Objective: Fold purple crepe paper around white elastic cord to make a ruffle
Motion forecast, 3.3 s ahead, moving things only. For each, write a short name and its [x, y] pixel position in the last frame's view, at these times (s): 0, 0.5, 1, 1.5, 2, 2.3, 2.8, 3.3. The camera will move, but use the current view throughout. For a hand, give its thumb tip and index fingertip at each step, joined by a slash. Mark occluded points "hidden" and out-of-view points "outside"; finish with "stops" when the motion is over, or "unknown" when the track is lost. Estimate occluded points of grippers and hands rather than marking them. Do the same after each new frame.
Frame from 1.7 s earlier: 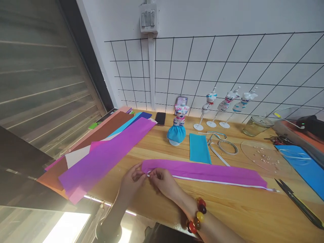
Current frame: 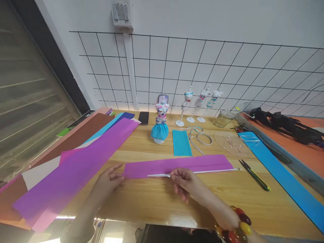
thin white tape backing strip: [175, 175] [186, 174] [203, 173] [194, 173] stops
left hand: [126, 174]/[122, 164] [127, 175]/[123, 165] [128, 174]/[123, 164] [127, 179]/[123, 167] [125, 180]/[123, 167] [125, 179]/[123, 167] [128, 170]/[131, 164] [136, 185]/[142, 179]
right hand: [169, 175]/[171, 179] [208, 176]/[209, 183] [241, 181]/[239, 184] [213, 183]/[204, 172] [165, 181]/[156, 172] [164, 181]/[154, 173] [161, 182]/[152, 175] [166, 180]/[159, 172]

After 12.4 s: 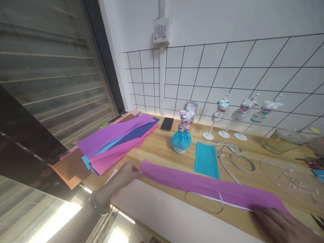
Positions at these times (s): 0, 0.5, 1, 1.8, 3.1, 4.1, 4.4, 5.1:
purple crepe paper strip: [205, 186] [206, 183] [204, 185] [198, 174] [211, 178] [207, 176] stops
pale pink crepe paper sheet: [177, 217] [177, 217] [177, 217] [177, 217] [190, 225] [187, 213] [189, 204] [190, 202]
left hand: [144, 172]/[139, 174] [146, 160]/[144, 155] unknown

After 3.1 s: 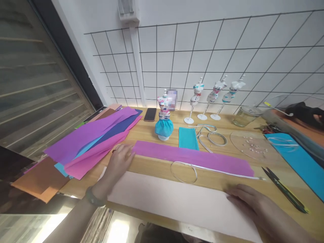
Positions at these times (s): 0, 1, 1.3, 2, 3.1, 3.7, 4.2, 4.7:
pale pink crepe paper sheet: [177, 201] [175, 192] [175, 184] [177, 182] [173, 196] [179, 199] [176, 187] [180, 199]
left hand: [134, 153]/[135, 146] [124, 184]/[135, 183] [144, 173]/[140, 176] [150, 182]/[152, 170] [139, 206]/[136, 206] [146, 183]/[141, 184] [134, 190]/[140, 189] [130, 181]/[137, 175]
right hand: [245, 206]/[225, 194] [276, 228]/[255, 218] [258, 194]/[246, 184] [250, 189]/[243, 181] [286, 241]/[268, 230] [247, 200]/[241, 199] [270, 226]/[258, 217] [283, 220]/[271, 210]

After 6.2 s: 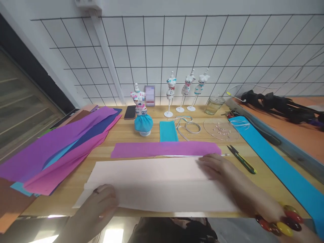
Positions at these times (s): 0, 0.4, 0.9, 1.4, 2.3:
pale pink crepe paper sheet: [159, 184] [157, 185] [159, 185] [161, 171] [163, 164]
left hand: [115, 204]/[117, 211] [111, 204]/[117, 208] [115, 201]/[120, 205] [120, 184]/[123, 188] unknown
right hand: [205, 166]/[198, 164] [196, 163]/[191, 160] [195, 218]/[186, 195] [191, 195]/[185, 181] [208, 187]/[200, 181]

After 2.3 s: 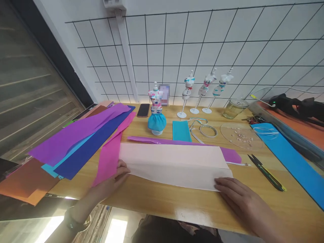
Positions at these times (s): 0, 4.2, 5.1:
pale pink crepe paper sheet: [175, 165] [166, 164] [166, 163]
right hand: [224, 196]/[215, 188] [237, 190]/[235, 186] [228, 200]/[206, 186]

